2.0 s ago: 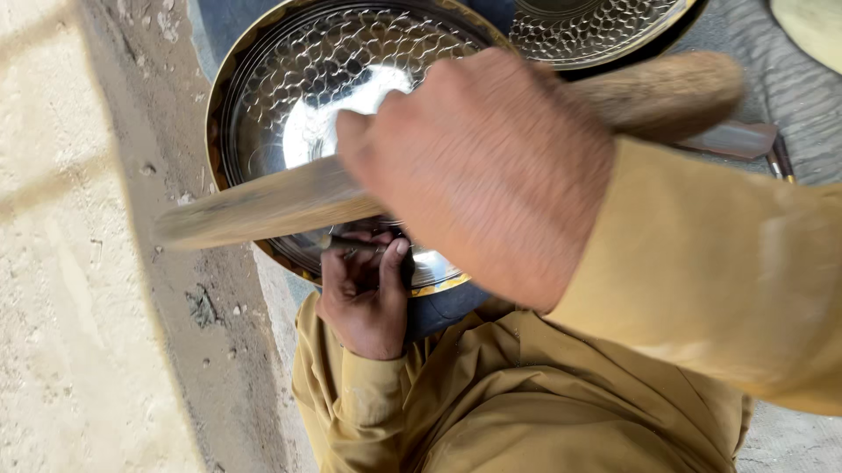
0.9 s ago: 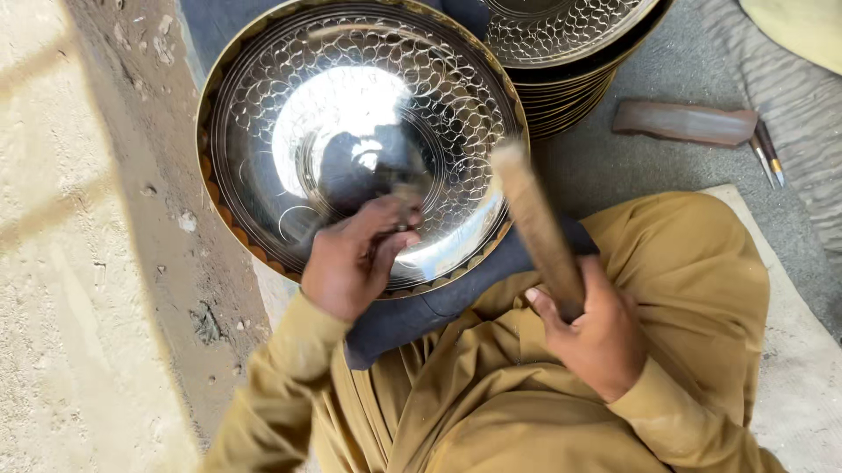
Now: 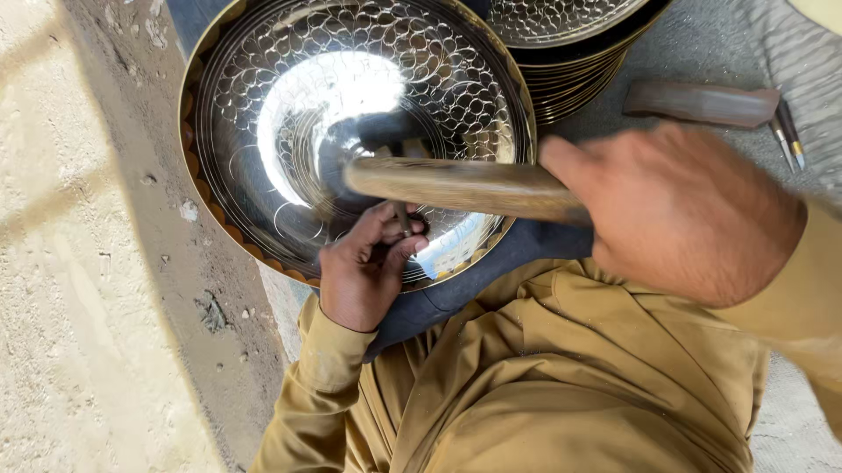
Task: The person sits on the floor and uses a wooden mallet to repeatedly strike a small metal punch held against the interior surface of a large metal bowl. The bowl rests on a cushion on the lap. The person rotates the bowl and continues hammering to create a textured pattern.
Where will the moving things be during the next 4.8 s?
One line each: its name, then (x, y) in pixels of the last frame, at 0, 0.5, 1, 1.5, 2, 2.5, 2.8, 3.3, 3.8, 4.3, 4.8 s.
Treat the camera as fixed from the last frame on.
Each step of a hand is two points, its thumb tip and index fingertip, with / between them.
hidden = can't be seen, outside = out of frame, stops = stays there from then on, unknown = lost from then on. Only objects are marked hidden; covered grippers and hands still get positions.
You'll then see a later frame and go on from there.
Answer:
wooden stick mallet: (526, 191) (555, 245) (581, 245) (515, 194) (438, 161) (482, 167) (547, 224) (556, 207) (548, 207) (564, 236) (485, 178)
small metal punch: (401, 218) (457, 248) (468, 255) (348, 243) (356, 248) (383, 227) (427, 228) (415, 225) (421, 218) (466, 237) (382, 220)
left hand: (417, 245)/(409, 206) (427, 259)/(462, 232) (430, 266)/(468, 244) (388, 249)/(353, 237) (391, 245)/(357, 244) (407, 248)/(389, 214) (424, 254)/(430, 215) (413, 245)/(418, 204) (423, 252)/(427, 203) (421, 252)/(461, 224) (400, 240)/(381, 209)
right hand: (608, 233)/(584, 177) (553, 297)/(575, 280) (558, 280)/(592, 268) (538, 257)/(557, 216) (444, 163)/(425, 129) (566, 183)/(526, 137) (599, 275)/(591, 220) (570, 268)/(592, 228) (558, 262)/(583, 211) (568, 293)/(591, 236) (565, 222)/(481, 137)

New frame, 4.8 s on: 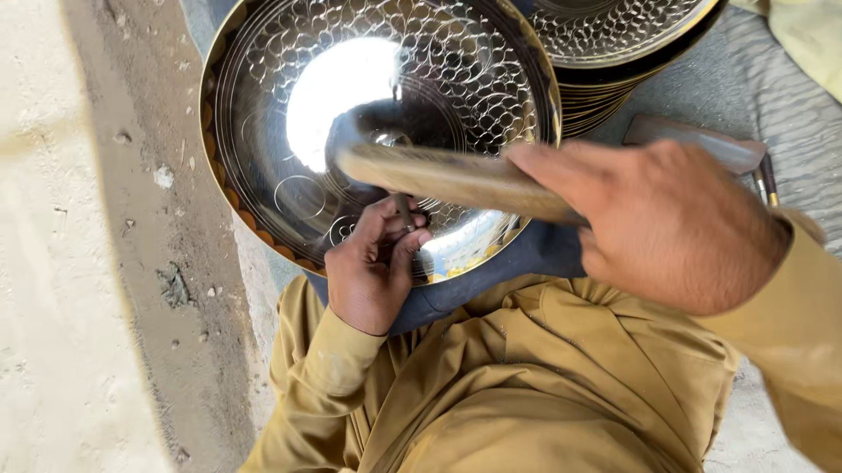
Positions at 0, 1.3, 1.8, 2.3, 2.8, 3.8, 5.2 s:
wooden stick mallet: (520, 188) (580, 239) (589, 267) (546, 196) (467, 122) (580, 240) (447, 171)
small metal punch: (404, 213) (477, 229) (498, 239) (423, 202) (376, 214) (490, 219) hidden
left hand: (418, 235)/(406, 201) (460, 246)/(479, 214) (439, 235)/(497, 228) (426, 227)/(425, 191) (419, 225)/(392, 219) (450, 234)/(495, 207) (413, 230)/(365, 215)
right hand: (590, 242)/(525, 147) (617, 298)/(609, 226) (593, 305)/(622, 269) (605, 252)/(583, 182) (543, 128)/(489, 78) (586, 294)/(609, 245) (441, 186)/(444, 142)

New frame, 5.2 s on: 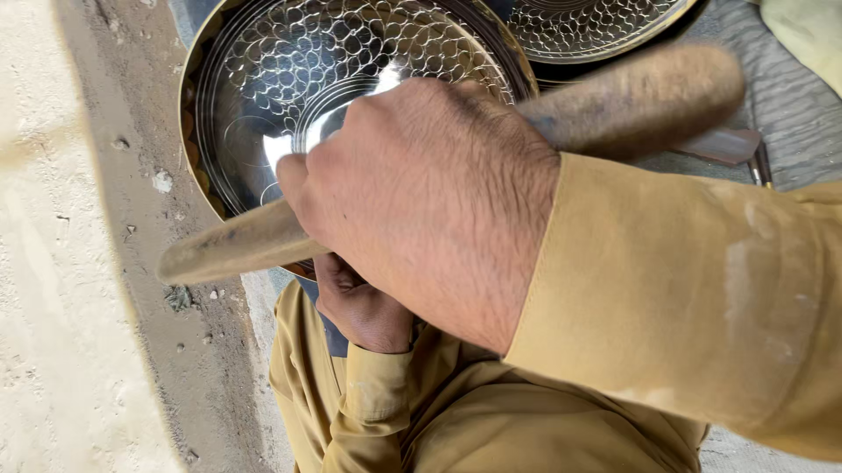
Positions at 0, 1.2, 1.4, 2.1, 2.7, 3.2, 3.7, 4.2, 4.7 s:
wooden stick mallet: (434, 184) (569, 166) (539, 201) (525, 129) (492, 160) (537, 198) (540, 183) (555, 221) (523, 148)
small metal punch: hidden (412, 209) (411, 216) hidden hidden hidden (412, 210) (438, 217) (362, 225)
left hand: (407, 239)/(358, 227) (405, 231)/(419, 187) (407, 233)/(415, 202) (389, 243)/(348, 230) (398, 231)/(374, 227) (423, 230)/(413, 208) (431, 229)/(431, 202) (416, 229)/(442, 196) (407, 225)/(372, 214)
right hand: (428, 200)/(429, 154) (613, 224)/(629, 164) (594, 234)/(589, 181) (432, 225)/(448, 178) (437, 179)/(436, 105) (638, 215)/(606, 176) (605, 262)/(607, 207) (606, 265)/(602, 216) (566, 213)/(578, 150)

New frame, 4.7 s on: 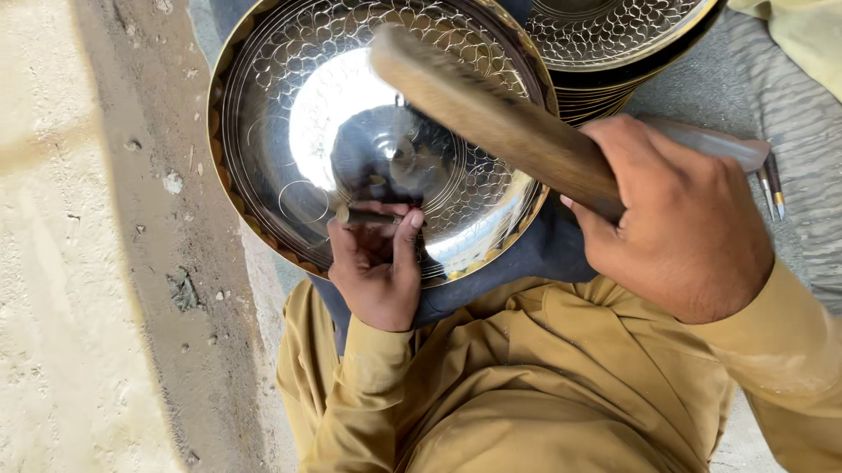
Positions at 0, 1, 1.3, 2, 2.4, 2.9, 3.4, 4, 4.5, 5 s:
wooden stick mallet: (533, 141) (480, 105) (498, 91) (487, 62) (525, 110) (551, 118) (588, 199) (578, 162) (575, 233) (662, 191)
small metal punch: (368, 217) (289, 244) (337, 227) (276, 254) (378, 201) (406, 188) (470, 192) (440, 182) (495, 207) (484, 192)
patterned steel bowl with gold rim: (383, 134) (359, 155) (353, 148) (368, 157) (361, 165) (362, 140) stops
left hand: (413, 218)/(378, 207) (340, 256)/(301, 226) (373, 252)/(333, 215) (315, 271)/(282, 244) (401, 236)/(378, 195) (430, 221)/(418, 169) (454, 214)/(468, 169) (424, 216)/(433, 170) (457, 218)/(505, 202) (428, 211)/(478, 178)
right hand: (573, 205)/(586, 144) (520, 173)/(532, 94) (537, 185)/(548, 112) (544, 149)/(536, 90) (512, 212)/(530, 132) (538, 208)/(569, 150) (646, 249)/(639, 172) (635, 220)/(636, 146) (567, 282)/(599, 251) (614, 249)/(654, 229)

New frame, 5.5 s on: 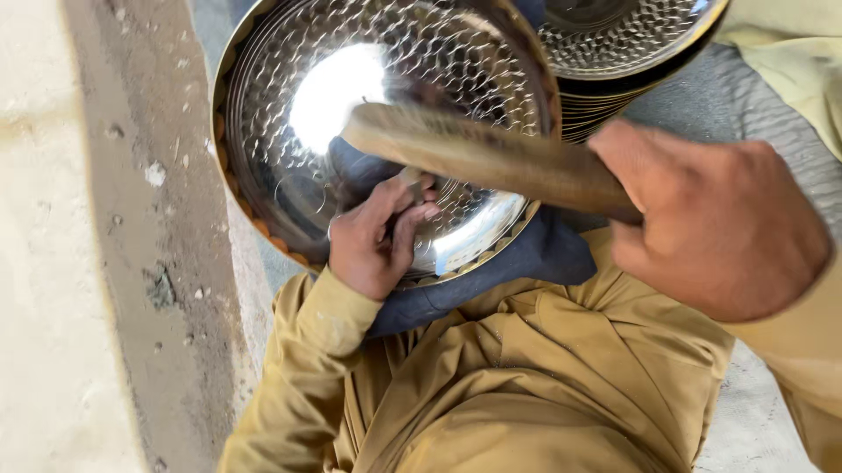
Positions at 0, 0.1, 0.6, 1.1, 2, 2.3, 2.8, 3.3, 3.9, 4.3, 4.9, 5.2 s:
wooden stick mallet: (539, 171) (526, 177) (547, 220) (541, 254) (529, 176) (532, 197) (556, 262) (538, 229) (513, 174) (560, 213) (562, 213) (592, 191)
small metal punch: (414, 187) (408, 201) (436, 201) (488, 241) (414, 187) (423, 202) (480, 245) (446, 209) (399, 192) (447, 210) (420, 192) (438, 194)
left hand: (422, 209)/(417, 180) (420, 210)/(409, 188) (414, 215)/(445, 180) (432, 213)/(495, 220) (416, 204)/(413, 168) (419, 219)/(426, 176) (413, 223)/(479, 225) (401, 228)/(446, 200) (406, 211)/(390, 179) (406, 227)/(444, 195) (416, 219)/(426, 174) (412, 220)/(436, 180)
right hand: (620, 218)/(609, 165) (617, 224)/(600, 161) (611, 270)/(610, 219) (536, 285)/(561, 265) (599, 226)/(587, 172) (588, 249)/(588, 190) (539, 281)/(564, 265) (571, 277)/(578, 230) (582, 218)/(564, 166) (559, 277)/(581, 252) (551, 277)/(581, 246) (572, 240)/(610, 209)

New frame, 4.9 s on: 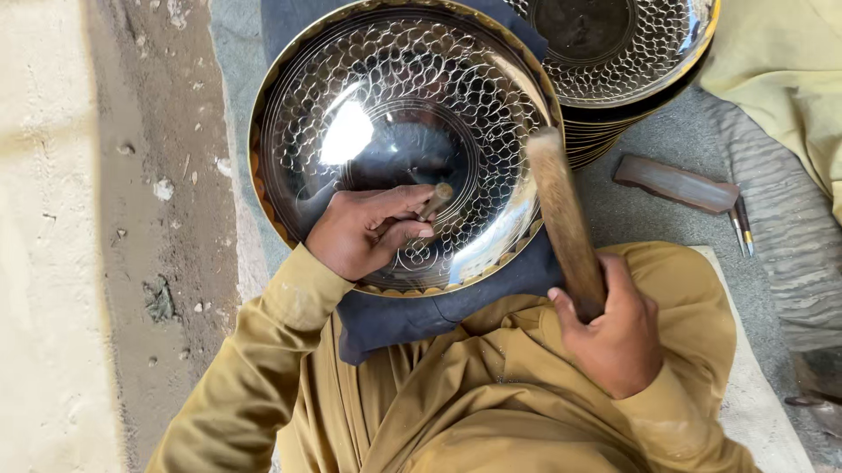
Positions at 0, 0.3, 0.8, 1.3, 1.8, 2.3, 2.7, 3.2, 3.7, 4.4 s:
wooden stick mallet: (568, 230) (599, 209) (513, 205) (524, 242) (540, 285) (557, 229) (518, 226) (451, 184) (516, 200) (528, 256)
small metal punch: (434, 202) (451, 206) (403, 213) (423, 223) (466, 249) (421, 213) (411, 214) (370, 226) (377, 239) (445, 244)
left hand: (429, 229)/(441, 185) (423, 230)/(449, 193) (409, 226)/(400, 195) (423, 234)/(428, 199) (436, 259)/(474, 235) (419, 244)/(417, 201) (407, 236)/(408, 202) (402, 241)/(376, 227) (401, 241)/(380, 226) (418, 259)/(449, 228)
right hand: (555, 292)/(585, 263) (579, 256)/(616, 228) (563, 242)/(544, 192) (582, 297)/(580, 243) (533, 321)/(552, 299) (564, 293)/(587, 257) (557, 274)/(554, 216) (516, 202)/(494, 171) (540, 209)/(522, 183) (531, 309)/(554, 289)

